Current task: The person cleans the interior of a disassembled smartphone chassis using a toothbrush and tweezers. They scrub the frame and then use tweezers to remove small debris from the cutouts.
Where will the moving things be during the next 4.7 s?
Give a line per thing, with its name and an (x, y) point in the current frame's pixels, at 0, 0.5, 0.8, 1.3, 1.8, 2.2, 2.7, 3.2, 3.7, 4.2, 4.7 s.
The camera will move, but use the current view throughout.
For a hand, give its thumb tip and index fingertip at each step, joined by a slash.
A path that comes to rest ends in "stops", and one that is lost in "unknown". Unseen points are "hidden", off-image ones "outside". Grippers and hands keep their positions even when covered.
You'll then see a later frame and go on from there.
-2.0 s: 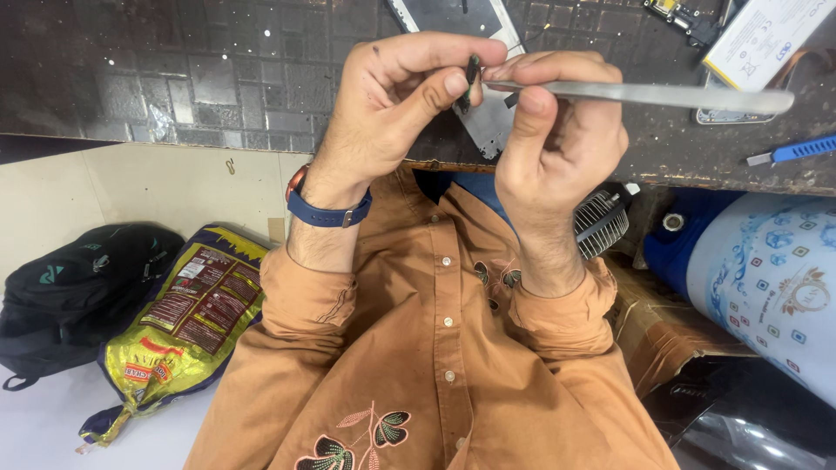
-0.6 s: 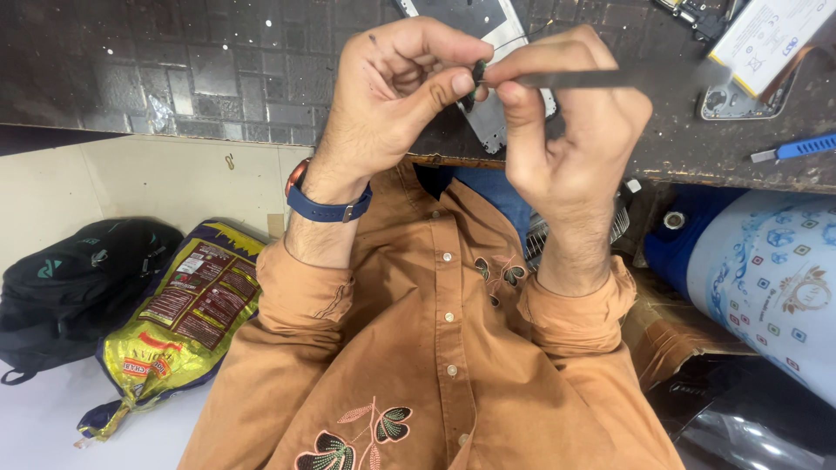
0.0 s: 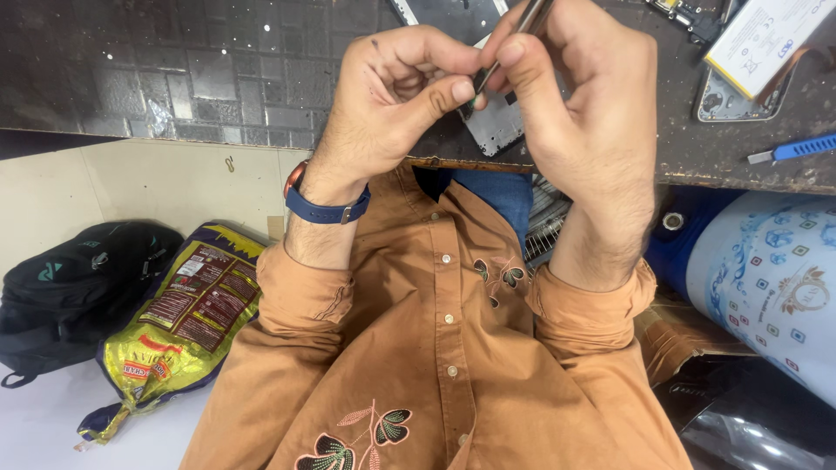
long metal tweezers: (536, 9) (634, 41) (635, 72) (619, 96) (527, 153) (495, 173) (479, 162) (509, 168) (507, 165) (508, 173) (489, 166)
small dark circuit board: (475, 87) (468, 73) (470, 73) (472, 72) (472, 70) (474, 60) (462, 57) (457, 59) (461, 61) (470, 68) (464, 69)
left hand: (469, 87)/(480, 67) (462, 71)/(473, 53) (460, 70)/(473, 47) (463, 70)/(475, 48) (463, 67)/(471, 51) (465, 63)/(468, 48) (456, 60)/(465, 37) (451, 56)/(464, 31) (454, 61)/(464, 35) (463, 74)/(470, 50) (461, 73)/(467, 49)
right hand: (511, 36)/(498, 57) (523, 63)/(518, 56) (511, 69)/(513, 50) (497, 64)/(505, 59) (464, 78)/(481, 70) (461, 80)/(472, 76) (463, 90)/(462, 80) (465, 83)/(479, 87) (459, 80)/(474, 80) (472, 75)/(472, 80) (473, 91)/(465, 88)

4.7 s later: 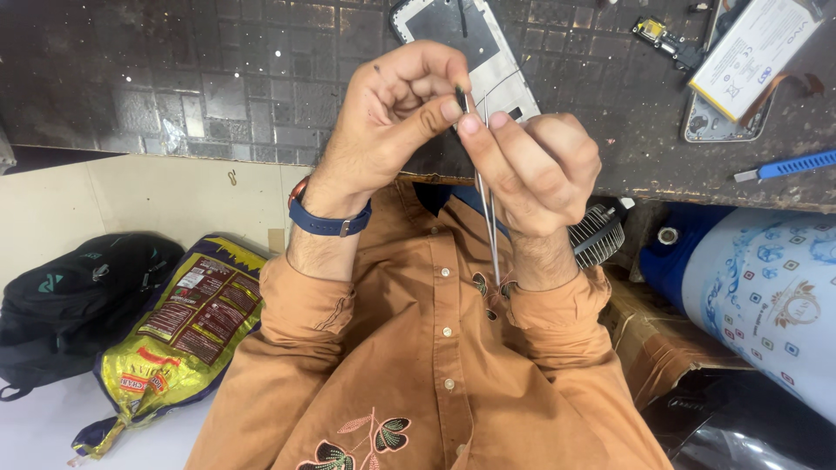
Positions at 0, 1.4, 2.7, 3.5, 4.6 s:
long metal tweezers: (485, 193) (583, 149) (588, 62) (625, 93) (604, 137)
left hand: (458, 106)/(464, 83) (461, 90)/(472, 61) (465, 98)/(475, 76) stops
right hand: (469, 122)/(462, 122) (501, 111)/(526, 97) (511, 94)/(500, 84) (514, 102)/(510, 85) (501, 100)/(509, 92)

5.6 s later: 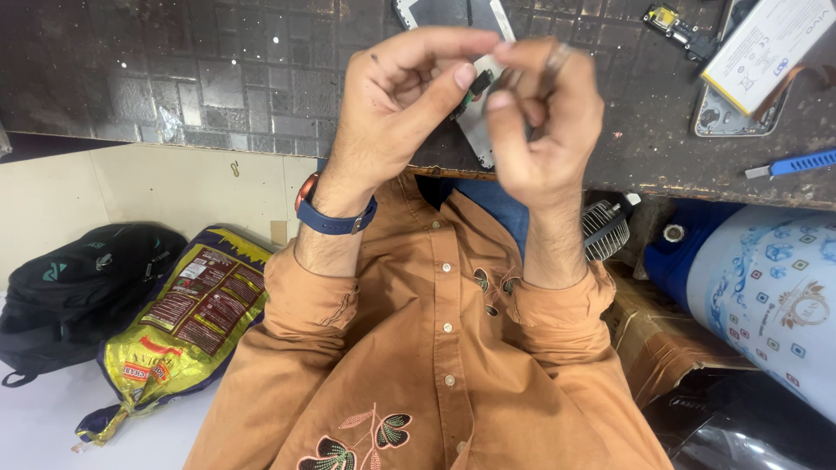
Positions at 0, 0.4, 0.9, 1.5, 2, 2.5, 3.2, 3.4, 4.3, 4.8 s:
long metal tweezers: (549, 78) (523, 70) (533, 49) (539, 72) (577, 58) (652, 70) (610, 61) (612, 58) (540, 148) (611, 118)
small dark circuit board: (477, 87) (472, 86) (488, 71) (489, 73) (470, 63) (470, 55) (466, 68) (466, 68) (484, 78) (476, 78)
left hand: (467, 71)/(486, 40) (456, 69)/(480, 42) (465, 78)/(468, 62) (474, 87)/(479, 61) (481, 78)/(477, 51) (473, 64)/(464, 45) (466, 73)/(455, 61) (465, 71)/(455, 65) (459, 82)/(465, 75) (463, 74)/(457, 74)
right hand: (498, 82)/(507, 54) (481, 74)/(499, 62) (487, 68)/(508, 55) (512, 76)/(519, 60) (574, 73)/(557, 47) (577, 68)/(596, 53) (546, 65)/(567, 54) (544, 61)/(566, 53) (499, 89)/(522, 90) (538, 94)/(568, 83)

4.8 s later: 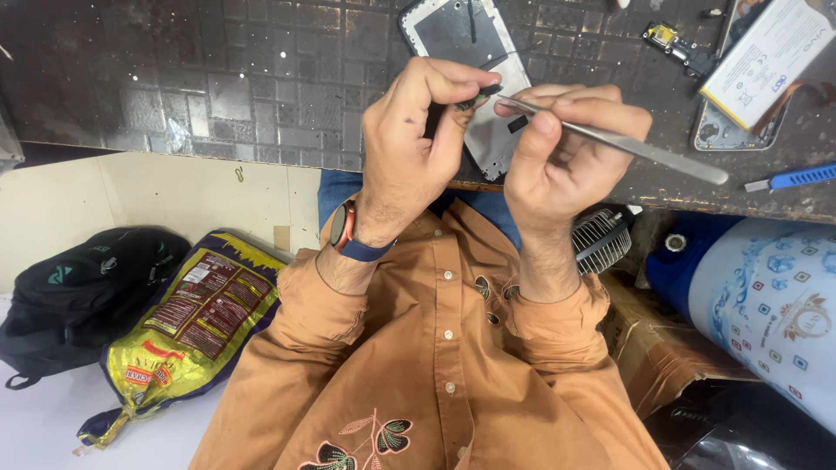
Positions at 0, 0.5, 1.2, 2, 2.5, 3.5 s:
long metal tweezers: (611, 138) (613, 123) (600, 139) (632, 103) (614, 109) (607, 120)
left hand: (467, 92)/(461, 92) (472, 97)/(465, 94) (476, 100)/(469, 103) stops
right hand: (540, 114)/(570, 103) (535, 105)/(563, 91) (528, 104)/(558, 97) (559, 95)/(579, 87) (553, 98)/(574, 92) (534, 108)/(560, 99)

